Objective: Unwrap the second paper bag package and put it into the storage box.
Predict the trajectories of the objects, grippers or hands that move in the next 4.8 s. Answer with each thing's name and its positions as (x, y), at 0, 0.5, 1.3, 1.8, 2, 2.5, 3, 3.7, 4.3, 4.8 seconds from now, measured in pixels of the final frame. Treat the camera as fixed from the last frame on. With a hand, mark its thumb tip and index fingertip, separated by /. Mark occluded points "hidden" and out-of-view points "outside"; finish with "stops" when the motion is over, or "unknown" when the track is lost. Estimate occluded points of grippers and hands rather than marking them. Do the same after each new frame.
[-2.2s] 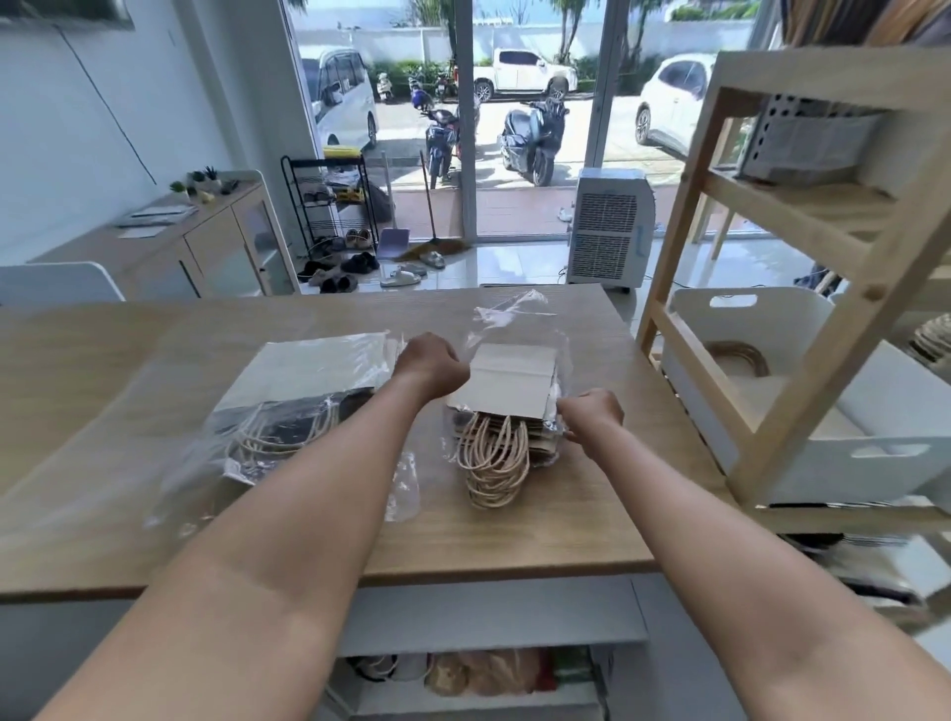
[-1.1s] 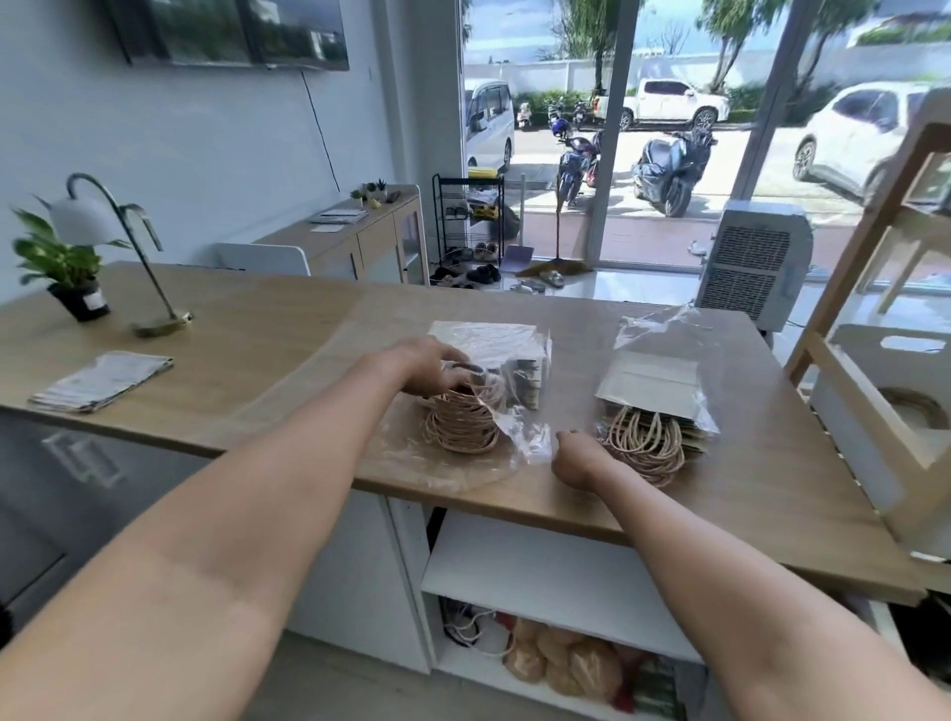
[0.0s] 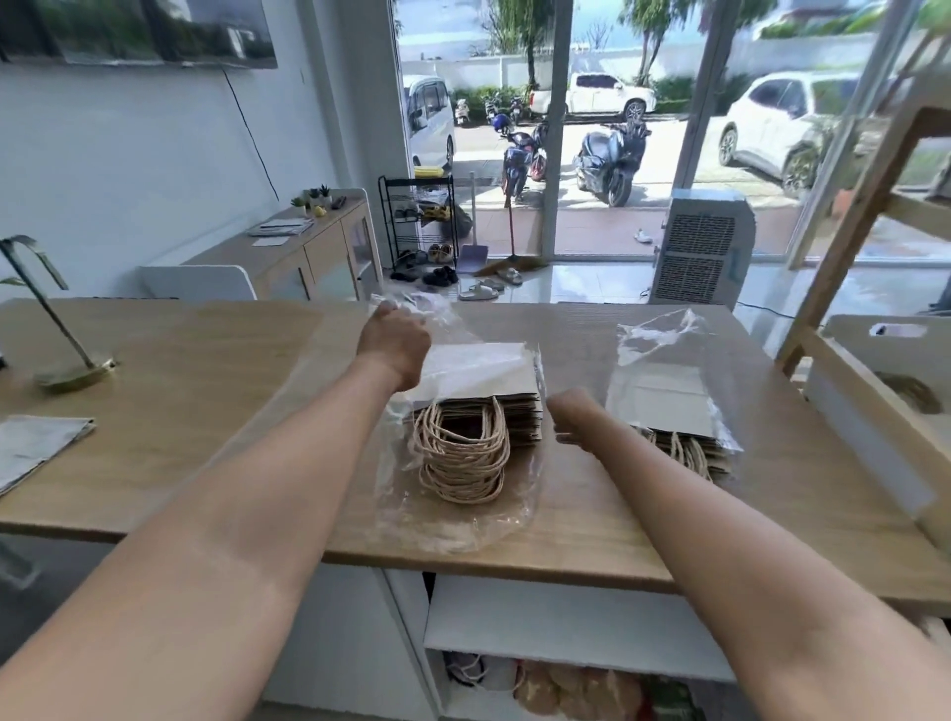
stack of brown paper bags: (475, 387) (471, 384) (460, 377) (480, 379) (470, 375) (458, 369) (501, 381) (854, 464) outside (934, 517)
large plastic package of paper bags: (468, 419) (462, 429) (455, 424) (458, 425) (455, 424) (456, 427) (443, 444) (489, 405) stops
left hand: (407, 347)/(415, 341) (458, 383)/(424, 366) (418, 367)/(411, 371) (417, 370)/(414, 377) (413, 364)/(412, 370) (398, 354)/(398, 358) (439, 356)/(414, 349) (795, 403)/(737, 404) (868, 468)/(835, 407) (873, 513)/(830, 456)
right hand: (550, 405)/(553, 407) (523, 385)/(514, 405) (498, 373)/(504, 384) (485, 395)/(526, 415) (462, 385)/(509, 409) (459, 384)/(468, 392) (528, 393)/(539, 399) outside outside outside

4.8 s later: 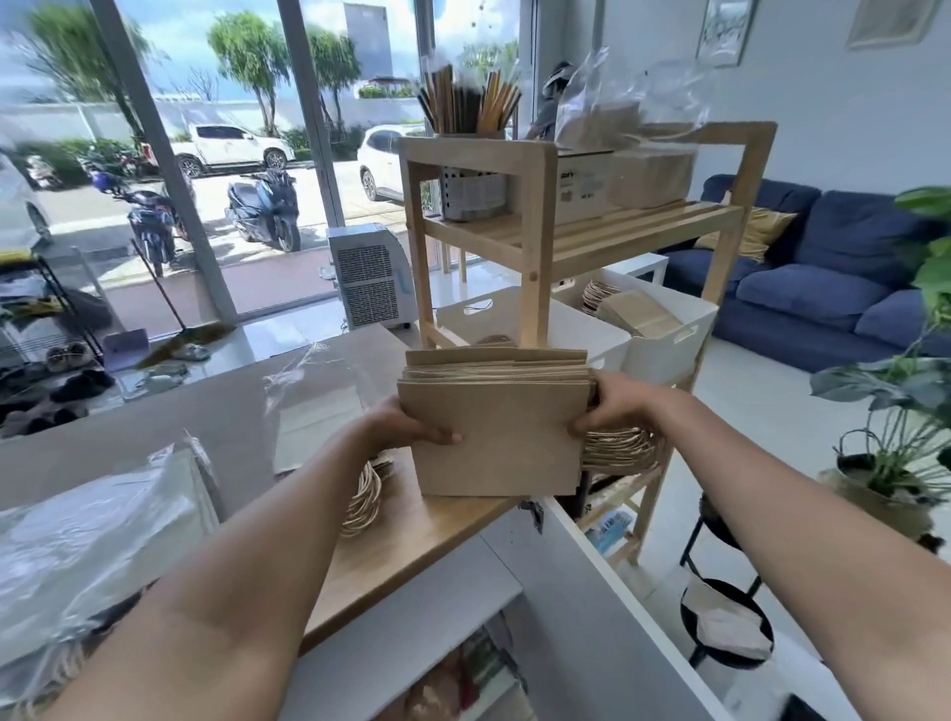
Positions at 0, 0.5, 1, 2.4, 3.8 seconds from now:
stack of brown paper bags: (498, 428) (492, 431) (498, 432) (500, 431) (498, 402)
left hand: (461, 448)/(445, 417) (466, 413)/(438, 380) (481, 419)/(476, 376) (482, 420)/(476, 380) (473, 425)/(460, 411)
right hand: (573, 437)/(568, 389) (544, 443)/(556, 377) (547, 378)/(541, 378) (542, 382)/(550, 393) (554, 413)/(542, 377)

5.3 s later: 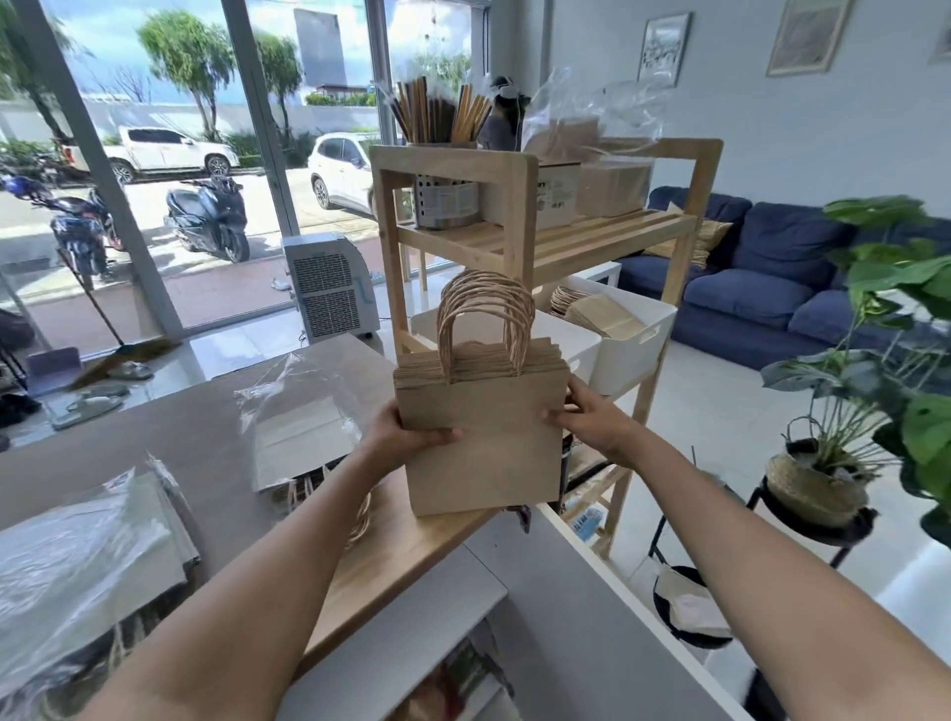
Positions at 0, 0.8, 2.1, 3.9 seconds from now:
stack of brown paper bags: (483, 434) (637, 428) (610, 394) (511, 350)
left hand: (459, 435)/(437, 404) (611, 404)/(589, 387) (607, 355)/(562, 370) (518, 339)/(457, 360)
right hand: (537, 412)/(540, 371) (697, 396)/(690, 377) (656, 370)/(651, 371) (550, 325)/(545, 322)

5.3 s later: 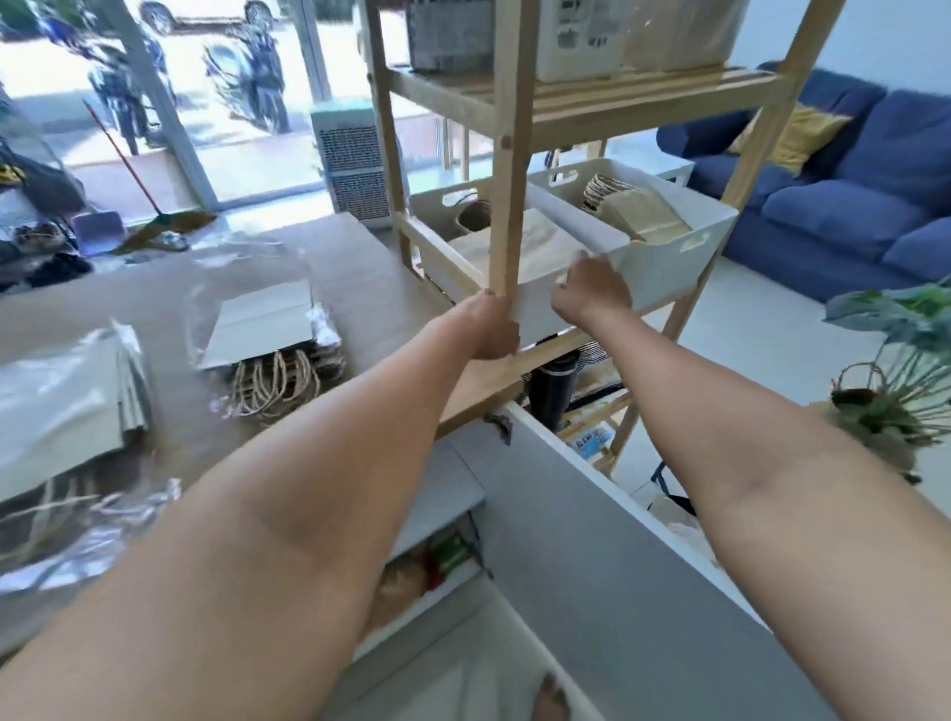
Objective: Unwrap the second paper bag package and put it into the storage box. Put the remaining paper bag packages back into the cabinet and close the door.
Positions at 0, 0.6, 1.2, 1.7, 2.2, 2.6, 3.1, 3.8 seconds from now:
small plastic package of paper bags: (264, 330) (264, 330) (263, 334) (267, 370) (432, 504) (469, 649) (363, 695) (388, 566)
left hand: (513, 320)/(505, 295) (121, 314)/(118, 299) (210, 318)/(216, 348) (227, 343)/(201, 365) (393, 454)/(374, 456) (432, 586)/(404, 587) (322, 657)/(315, 680) (354, 574)/(358, 577)
right hand: (563, 283)/(576, 269) (341, 304)/(355, 315) (314, 304)/(318, 323) (317, 337)/(333, 355) (506, 491)/(515, 520) (550, 644)/(555, 661) (442, 667)/(428, 695) (435, 528)/(428, 540)

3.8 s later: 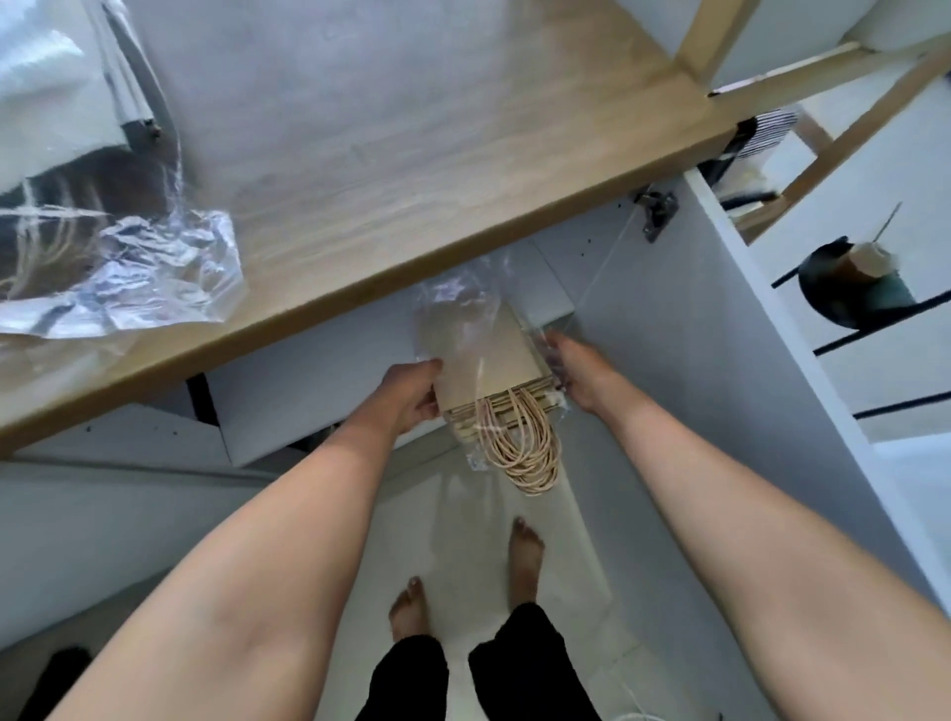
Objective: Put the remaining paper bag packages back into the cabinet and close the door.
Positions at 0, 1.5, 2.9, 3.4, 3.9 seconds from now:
large plastic package of paper bags: (82, 178) (82, 178) (103, 205) (140, 192) (340, 260)
small plastic package of paper bags: (487, 364) (485, 319) hidden hidden hidden
left hand: (446, 367)/(448, 371) (356, 413)/(341, 368) outside outside (125, 116)/(85, 177)
right hand: (542, 330)/(533, 342) (482, 338)/(496, 317) (52, 61)/(147, 74) (142, 118)/(160, 112) (458, 241)/(460, 263)

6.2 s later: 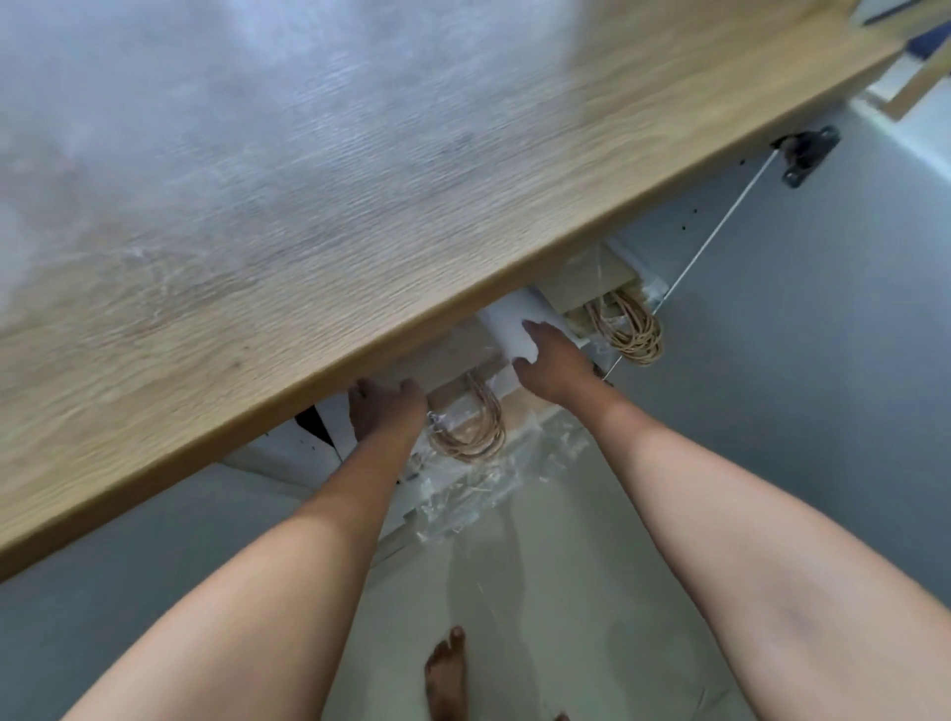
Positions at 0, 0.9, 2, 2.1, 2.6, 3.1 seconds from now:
white cabinet door: (832, 357) (832, 357) (700, 479) (676, 471) (536, 433) (508, 390)
left hand: (399, 371)/(353, 369) (393, 257)/(306, 197) (413, 257)/(326, 206) (413, 258)/(328, 204) (416, 258)/(337, 188) (415, 259)/(335, 187)
right hand: (512, 354)/(525, 316) outside (832, 355)/outside (833, 355)/(907, 283) (688, 280)/(717, 291) (636, 266)/(679, 258)

